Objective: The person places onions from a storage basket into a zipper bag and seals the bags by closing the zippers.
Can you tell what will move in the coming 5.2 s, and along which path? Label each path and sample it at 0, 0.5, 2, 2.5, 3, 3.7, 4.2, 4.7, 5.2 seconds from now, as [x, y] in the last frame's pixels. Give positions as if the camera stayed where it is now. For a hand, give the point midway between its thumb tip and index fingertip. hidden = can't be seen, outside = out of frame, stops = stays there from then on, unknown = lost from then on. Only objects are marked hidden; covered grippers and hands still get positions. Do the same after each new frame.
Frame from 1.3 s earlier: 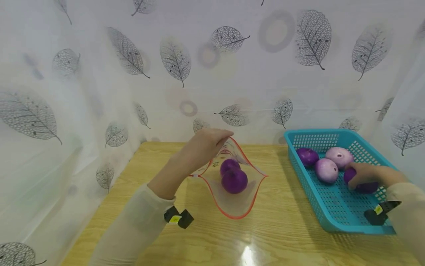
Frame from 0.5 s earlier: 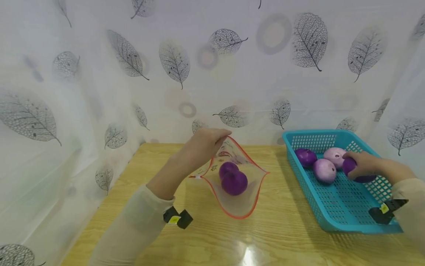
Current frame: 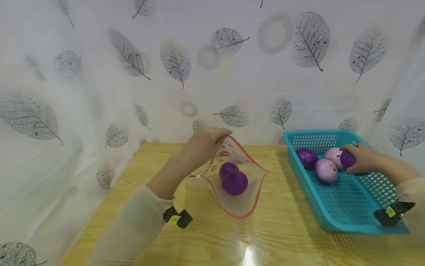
large purple onion: hidden [345, 155] [305, 158] [295, 163] [279, 168] [243, 190] [240, 197] [235, 194] [234, 189]

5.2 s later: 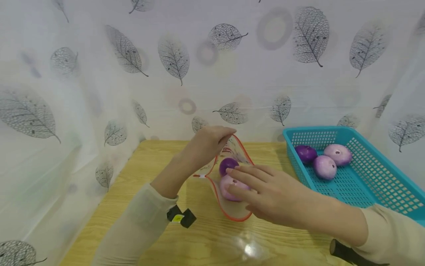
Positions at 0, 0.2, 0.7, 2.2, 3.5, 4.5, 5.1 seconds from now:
right hand: [237, 196] [241, 192] [247, 185] [266, 156] [282, 146] [300, 138] [309, 139]

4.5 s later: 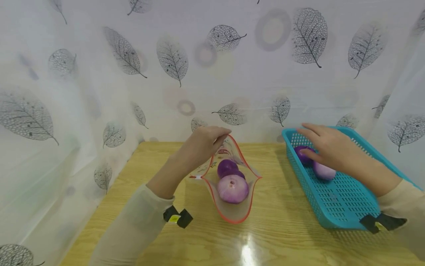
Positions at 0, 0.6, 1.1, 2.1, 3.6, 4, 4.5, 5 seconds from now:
right hand: [299, 140] [308, 139] [310, 144] [312, 154] unknown

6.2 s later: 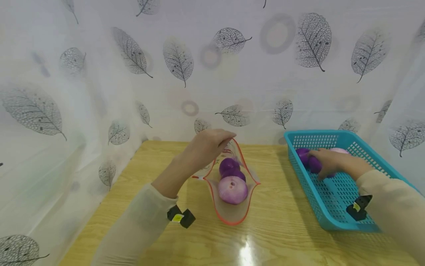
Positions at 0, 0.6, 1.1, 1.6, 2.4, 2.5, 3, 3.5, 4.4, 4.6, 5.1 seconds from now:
purple onion with pale top: [319, 164] [313, 157] [309, 154] [304, 146] [286, 150] [284, 150] [272, 152] [256, 155] [233, 181] [209, 178] [209, 178]
right hand: [312, 168] [310, 159] [304, 155] [295, 147] [277, 151] [275, 151] [262, 153] [243, 157] [235, 168] [238, 165] [245, 160]

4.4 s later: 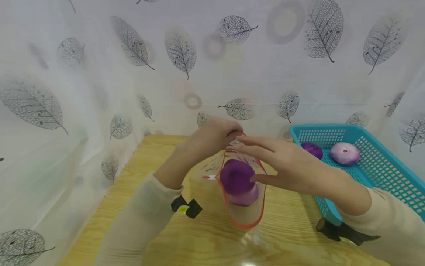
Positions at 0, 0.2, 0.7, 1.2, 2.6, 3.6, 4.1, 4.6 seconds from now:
clear zipper bag with red rim: [239, 182] [235, 179] [235, 175] stops
purple onion with pale top: [238, 178] [213, 175] stops
right hand: [241, 165] [244, 163] [251, 157] [259, 154] [284, 144] [299, 135] [308, 130] [310, 127]

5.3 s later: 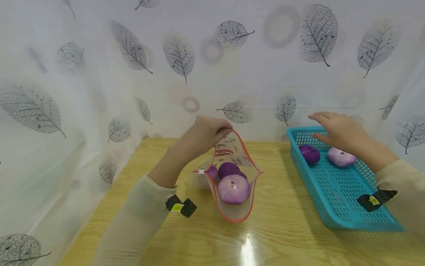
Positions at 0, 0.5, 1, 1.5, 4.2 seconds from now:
right hand: [311, 127] [312, 130] [311, 133] [312, 137] [305, 159]

